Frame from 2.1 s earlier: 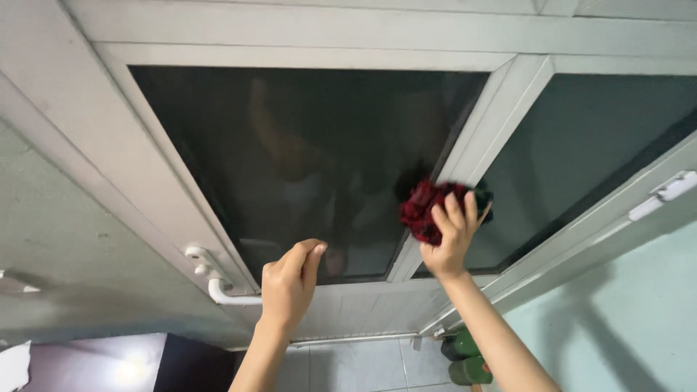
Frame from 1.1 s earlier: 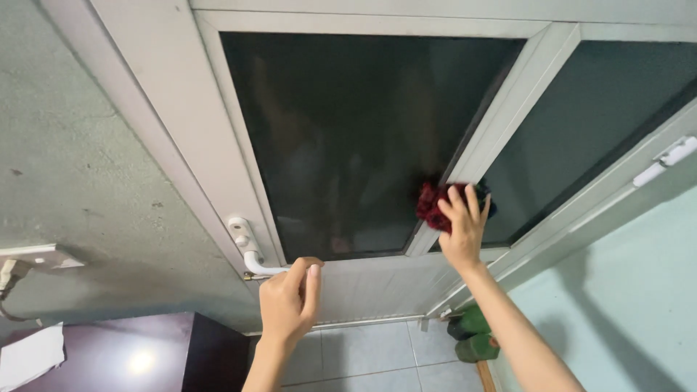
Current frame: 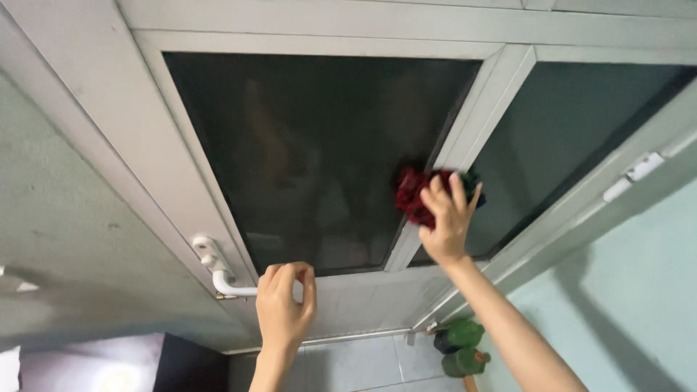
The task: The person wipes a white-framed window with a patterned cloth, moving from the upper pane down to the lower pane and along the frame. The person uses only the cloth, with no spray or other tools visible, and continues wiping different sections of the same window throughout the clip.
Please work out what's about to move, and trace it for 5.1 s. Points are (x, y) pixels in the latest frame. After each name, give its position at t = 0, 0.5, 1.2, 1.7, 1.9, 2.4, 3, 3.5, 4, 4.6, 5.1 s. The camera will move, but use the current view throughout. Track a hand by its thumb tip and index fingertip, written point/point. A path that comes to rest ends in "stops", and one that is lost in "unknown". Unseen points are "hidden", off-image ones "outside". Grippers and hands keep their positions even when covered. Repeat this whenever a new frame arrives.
red and dark blue patterned cloth: (436, 195) (418, 189) (410, 244) (421, 230) (410, 257) (420, 217) (416, 241) (405, 249) (411, 258) (386, 268) (339, 267)
left hand: (306, 273)/(310, 274) (332, 267)/(336, 268) (351, 295)/(355, 293) (354, 291)/(356, 289) (358, 291)/(361, 288) (345, 292)/(348, 293) (350, 306)/(353, 309) (346, 308)/(349, 309) (315, 345)/(319, 344) (285, 356)/(289, 353) (279, 357)/(284, 354)
right hand: (432, 213)/(424, 194) (408, 213)/(398, 190) (404, 256)/(386, 253) (419, 238)/(396, 236) (407, 266)/(388, 264) (425, 225)/(400, 220) (419, 247)/(397, 244) (397, 257)/(384, 253) (408, 275)/(391, 272) (384, 278)/(366, 281) (330, 281)/(321, 278)

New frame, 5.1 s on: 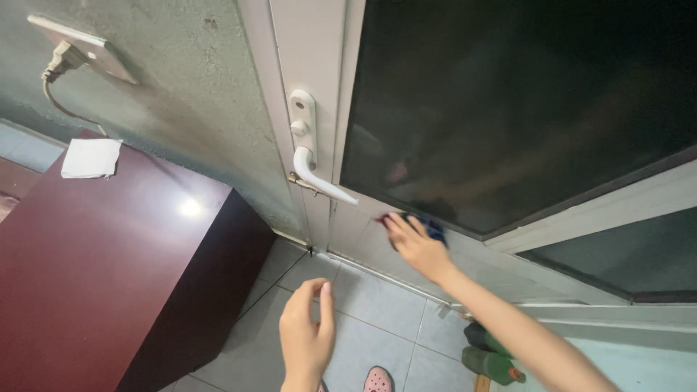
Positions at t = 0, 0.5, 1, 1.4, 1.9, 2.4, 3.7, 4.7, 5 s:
red and dark blue patterned cloth: (416, 230) (477, 265) (379, 221) (442, 253) (375, 223) (496, 272) (581, 307) (608, 341) (665, 343)
left hand: (325, 290)/(329, 289) (340, 290)/(344, 294) (298, 299)/(305, 301) (308, 288)/(315, 288) (291, 303)/(298, 302) (401, 304)/(403, 306) (458, 334)/(459, 336) (478, 327)/(477, 334) (496, 305)/(494, 309)
right hand: (400, 239)/(391, 230) (466, 277)/(445, 264) (357, 220)/(350, 212) (426, 264)/(411, 252) (367, 229)/(347, 223) (482, 285)/(463, 271) (558, 316)/(540, 298) (593, 355)/(584, 329) (648, 356)/(690, 348)

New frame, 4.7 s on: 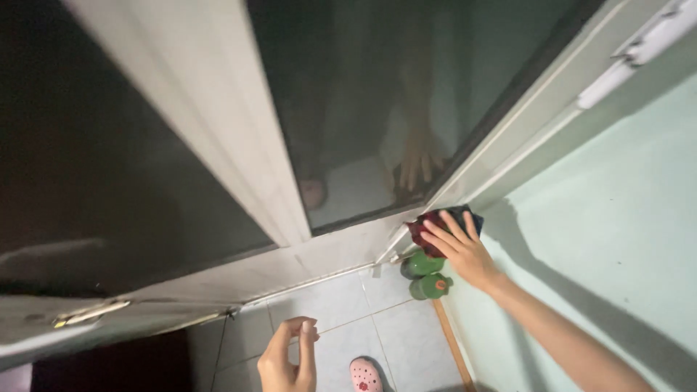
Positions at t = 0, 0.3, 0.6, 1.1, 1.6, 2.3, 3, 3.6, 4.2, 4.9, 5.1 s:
red and dark blue patterned cloth: (444, 229) (464, 210) (429, 226) (454, 200) (430, 224) (426, 235) (439, 223) (466, 204) (505, 173) (517, 159) (495, 180)
left hand: (306, 324)/(315, 325) (294, 304)/(301, 303) (278, 293)/(291, 299) (283, 281)/(235, 254) (297, 278)/(242, 241) (290, 278)/(238, 242) (288, 279)/(239, 243) (275, 278)/(213, 239) (323, 215)/(259, 168) (295, 214)/(256, 167) (296, 218)/(255, 170)
right hand: (443, 246)/(423, 233) (464, 226)/(476, 204) (420, 235)/(444, 215) (446, 208)/(481, 191) (426, 228)/(457, 215) (426, 241)/(451, 222) (428, 238)/(463, 214) (454, 218)/(487, 194) (496, 193)/(543, 154) (503, 178)/(551, 140) (484, 193)/(525, 164)

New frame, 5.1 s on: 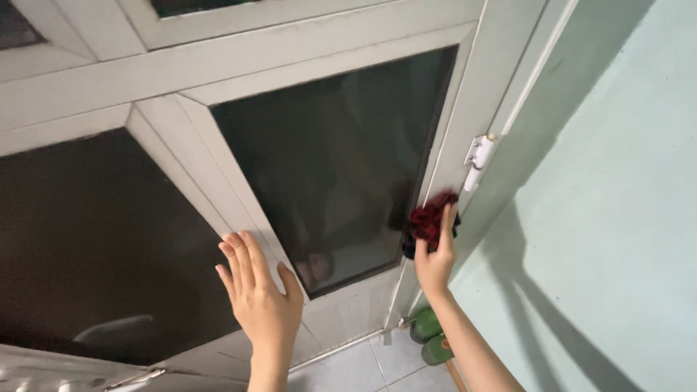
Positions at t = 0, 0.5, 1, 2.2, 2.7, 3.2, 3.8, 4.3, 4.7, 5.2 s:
red and dark blue patterned cloth: (431, 222) (432, 204) (423, 228) (495, 162) (526, 111) (480, 78) (428, 91) (395, 115) (259, 156) (258, 157)
left hand: (275, 267)/(242, 236) (282, 267)/(250, 238) (280, 267)/(247, 238) (297, 282)/(269, 251) (270, 261)/(208, 227) (208, 270)/(115, 247) (212, 263)/(142, 237) (202, 266)/(132, 241) (174, 320)/(95, 299) (165, 340)/(96, 318)
right hand: (427, 233)/(448, 208) (434, 215)/(455, 192) (422, 233)/(438, 214) (493, 168)/(522, 135) (514, 126)/(560, 82) (459, 99)/(509, 41) (421, 114)/(439, 52) (379, 137)/(405, 73) (249, 175)/(223, 133) (259, 176)/(245, 117)

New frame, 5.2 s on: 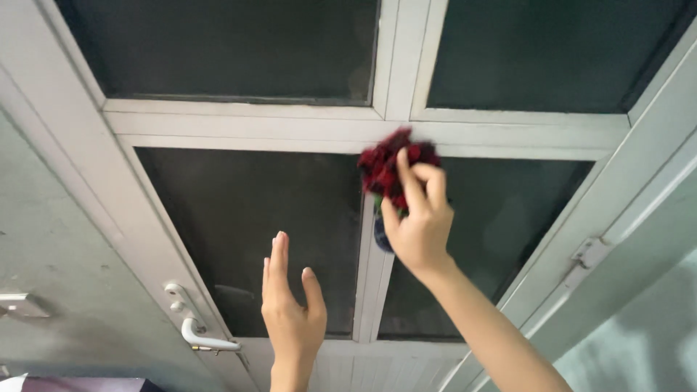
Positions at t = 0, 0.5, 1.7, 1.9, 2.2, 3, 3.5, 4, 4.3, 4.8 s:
red and dark blue patterned cloth: (399, 180) (382, 244) (373, 322) (431, 247) (455, 214) (452, 203) (431, 214) (424, 221) (427, 194) (421, 246)
left hand: (303, 270)/(279, 239) (302, 276)/(281, 243) (325, 321)/(320, 291) (360, 306)/(360, 274) (418, 293)/(422, 260) (475, 200)/(457, 177) (452, 221)/(450, 200) (430, 223)/(442, 209) (447, 195)/(433, 183) (440, 247)/(423, 242)
right hand: (391, 193)/(405, 155) (382, 256)/(373, 232) (384, 331)/(371, 302) (440, 264)/(445, 238) (420, 228)/(452, 200) (571, 257)/(577, 232) (543, 220)/(563, 194) (574, 226)/(582, 199) (573, 233)/(582, 205) (580, 231)/(586, 205)

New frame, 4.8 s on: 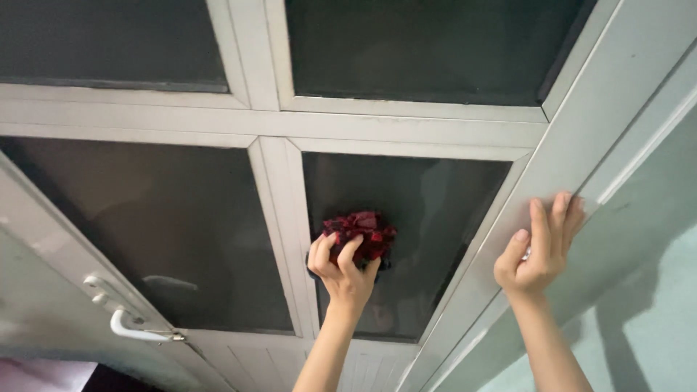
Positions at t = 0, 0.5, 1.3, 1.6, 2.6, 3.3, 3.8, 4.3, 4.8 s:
red and dark blue patterned cloth: (355, 242) (341, 191) (339, 181) (336, 212) (339, 247) (337, 191) (347, 251) (347, 226) (352, 216)
left hand: (377, 244)/(357, 238) (358, 185)/(344, 164) (346, 176)/(341, 154) (350, 210)/(346, 201) (345, 253)/(355, 242) (335, 198)/(349, 178) (340, 253)/(363, 241) (343, 230)/(364, 221) (350, 213)/(374, 204)

